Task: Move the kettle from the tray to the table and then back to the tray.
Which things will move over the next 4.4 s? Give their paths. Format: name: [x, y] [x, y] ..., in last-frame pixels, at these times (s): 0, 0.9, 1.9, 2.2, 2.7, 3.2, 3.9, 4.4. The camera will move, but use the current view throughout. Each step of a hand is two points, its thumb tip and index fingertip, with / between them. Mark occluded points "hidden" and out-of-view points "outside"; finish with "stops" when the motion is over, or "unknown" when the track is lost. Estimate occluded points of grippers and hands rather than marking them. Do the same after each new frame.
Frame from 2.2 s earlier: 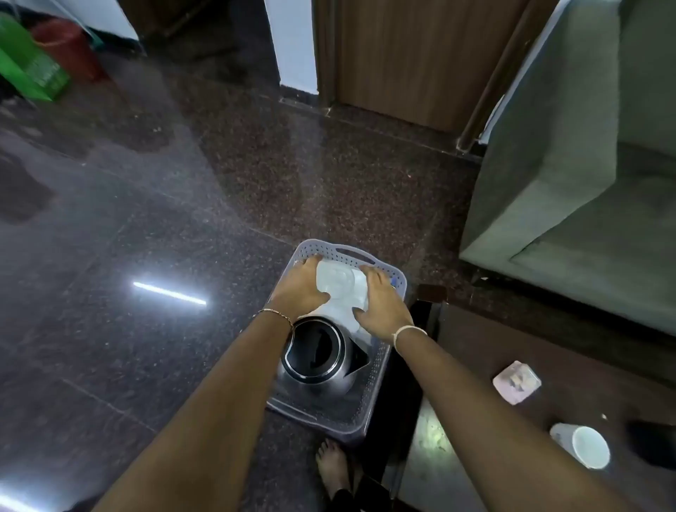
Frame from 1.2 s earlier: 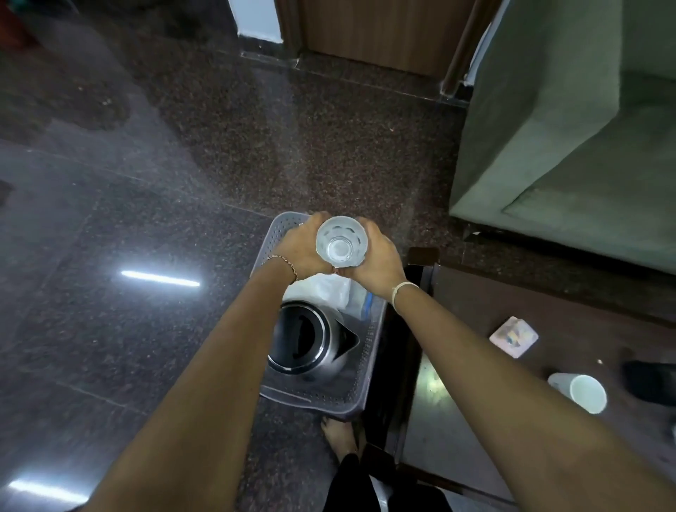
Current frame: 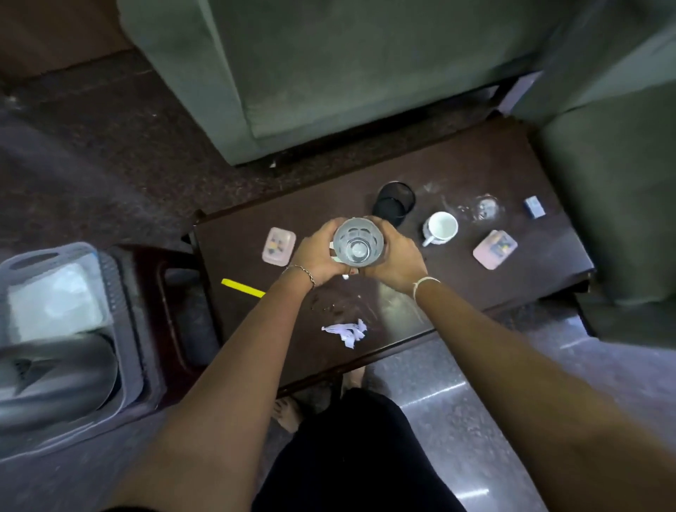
clear drinking glass: [358, 244] [398, 268] stops
steel kettle with black handle: [51, 382] [51, 382] [51, 382] [51, 382] [28, 386] [55, 368] [55, 371] [26, 376]
left hand: [358, 275]/[352, 226] [391, 279]/[393, 244] [237, 347]/[224, 306] [79, 417]/[61, 382] outside outside outside outside
right hand: [351, 270]/[364, 219] [389, 284]/[410, 258] [253, 358]/[259, 301] [94, 440]/[81, 380] outside outside outside outside

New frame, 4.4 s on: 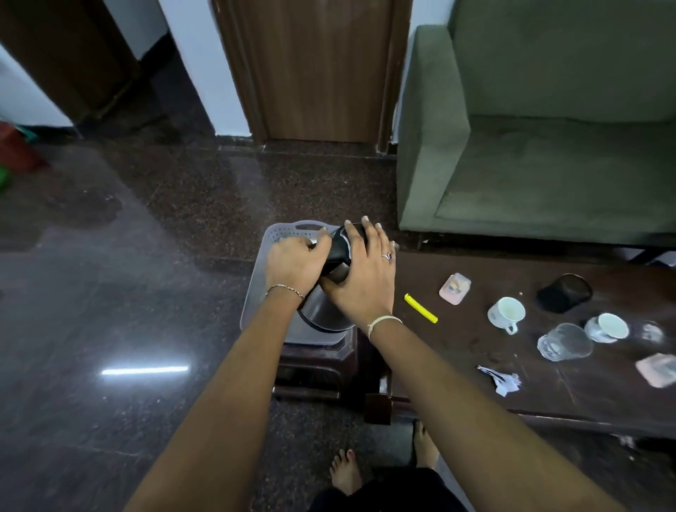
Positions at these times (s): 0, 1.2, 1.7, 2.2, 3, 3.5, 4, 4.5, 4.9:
steel kettle with black handle: [333, 280] [540, 355] [525, 349] [523, 349] [524, 349] [530, 348] [534, 348] [541, 346] [552, 344]
left hand: [322, 231]/[311, 268] [617, 302]/[588, 332] [596, 304]/[570, 323] [593, 308]/[572, 322] [586, 308]/[567, 323] [592, 306]/[573, 321] [593, 307]/[569, 322] [590, 309]/[575, 324] [596, 302]/[570, 321]
right hand: [321, 273]/[350, 225] [599, 337]/[619, 300] [583, 324]/[592, 299] [579, 325]/[584, 306] [572, 326]/[577, 309] [573, 324]/[579, 306] [573, 326]/[580, 307] [577, 326]/[584, 306] [582, 323]/[589, 299]

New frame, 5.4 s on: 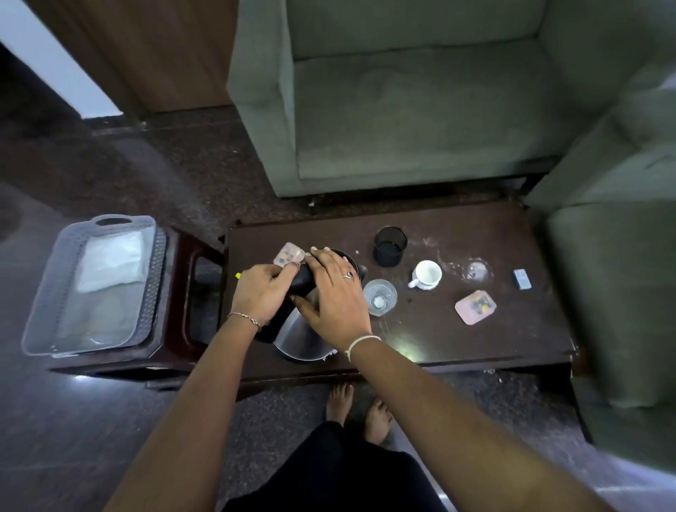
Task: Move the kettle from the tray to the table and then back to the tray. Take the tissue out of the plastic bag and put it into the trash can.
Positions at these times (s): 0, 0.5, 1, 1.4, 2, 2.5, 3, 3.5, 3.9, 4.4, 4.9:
steel kettle with black handle: [307, 315] [213, 304] [75, 296] [45, 290] [64, 297] stops
left hand: [294, 262]/[287, 290] [157, 259]/[167, 294] outside outside outside/[7, 293] [10, 283]/[11, 290] [19, 260]/[24, 266] [112, 234]/[113, 233] [136, 262]/[135, 252] [152, 262]/[143, 261] [126, 255]/[124, 251]
right hand: [295, 295]/[310, 256] [205, 297]/[194, 254] [116, 243]/[128, 243] [80, 242]/[89, 247] [98, 263]/[103, 273] [98, 275]/[105, 277] [102, 265]/[102, 266] [137, 238]/[141, 238] [153, 247]/[165, 235] [153, 250]/[164, 239] [153, 249]/[163, 241]

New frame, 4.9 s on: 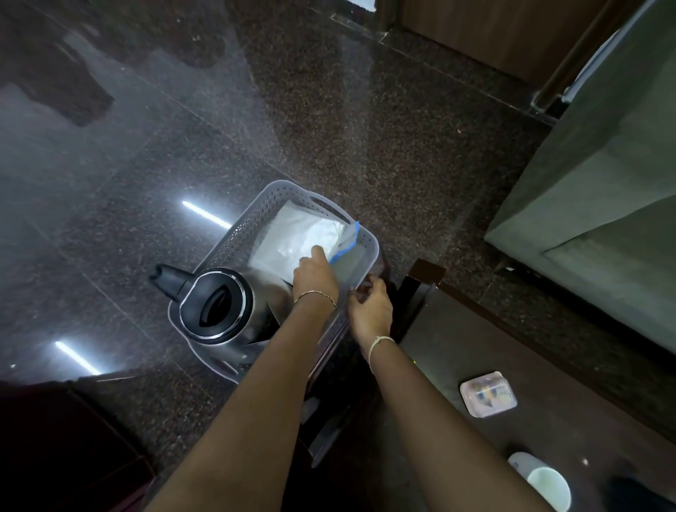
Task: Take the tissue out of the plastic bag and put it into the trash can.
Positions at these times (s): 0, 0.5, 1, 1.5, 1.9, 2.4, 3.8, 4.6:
clear plastic bag with blue zip: [303, 242] [332, 217] [300, 331] outside hidden hidden outside [298, 317]
stack of white tissues: [297, 242] [334, 273] [307, 358] [230, 481] outside hidden [448, 386] outside
left hand: [317, 272]/[316, 260] [334, 232]/[331, 236] [320, 309]/[328, 320] [91, 494]/[106, 511] unknown
right hand: [350, 289]/[364, 277] [353, 252]/[356, 243] [300, 298]/[315, 295] outside unknown

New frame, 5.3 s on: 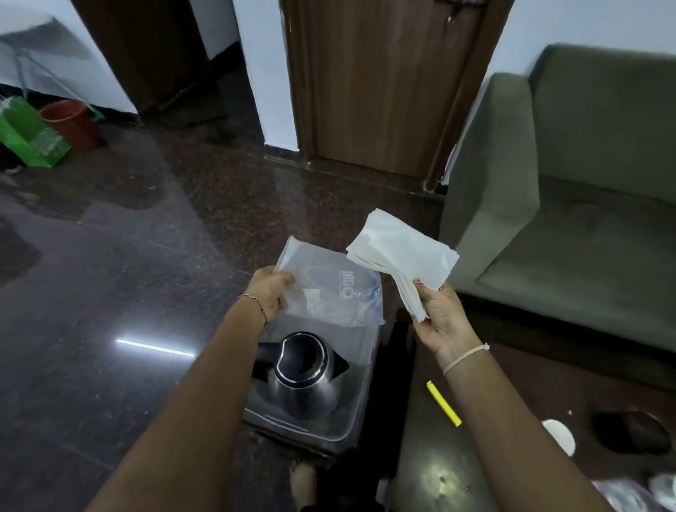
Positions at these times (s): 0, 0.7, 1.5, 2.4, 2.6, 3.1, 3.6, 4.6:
clear plastic bag with blue zip: [331, 287] [329, 329] [314, 333] [322, 316] stops
stack of white tissues: [402, 253] [359, 280] [347, 294] [618, 398] outside outside outside [652, 416]
left hand: [293, 281]/[293, 276] [298, 307]/[293, 301] [306, 279]/[302, 278] [600, 379]/[600, 375] outside outside outside [638, 415]/[637, 406]
right hand: [409, 279]/[410, 265] [360, 298]/[363, 289] [360, 302]/[361, 295] [666, 431]/[644, 424] outside outside outside outside/[675, 435]

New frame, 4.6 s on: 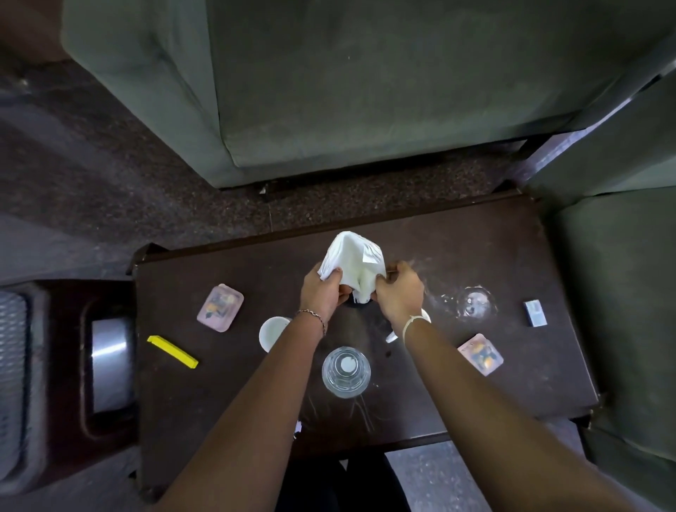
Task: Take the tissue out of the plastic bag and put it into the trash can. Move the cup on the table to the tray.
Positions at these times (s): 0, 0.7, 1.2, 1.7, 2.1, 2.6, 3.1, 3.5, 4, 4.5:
stack of white tissues: [354, 264] [357, 270] [355, 274] [354, 277] [358, 277] [403, 255] [525, 227] [533, 214] [536, 212] [539, 212]
small black mesh trash can: [359, 299] [359, 299] [359, 299] [359, 299] [357, 295] [392, 283] [502, 257] [514, 238] [516, 234] [514, 232]
left hand: [339, 271]/[340, 259] [352, 278]/[341, 280] [335, 277]/[337, 279] [337, 269]/[335, 278] [328, 249]/[346, 272] [364, 225]/[389, 251] [488, 200]/[514, 226] [504, 193]/[517, 212] [510, 186]/[498, 205] [430, 286]/[438, 292]
right hand: [378, 278]/[379, 272] [369, 284]/[384, 276] [376, 281]/[382, 278] [374, 284]/[381, 279] [375, 285]/[377, 277] [427, 272]/[427, 273] [541, 244]/[545, 243] [554, 226]/[550, 222] [544, 232]/[548, 226] [488, 300]/[503, 304]

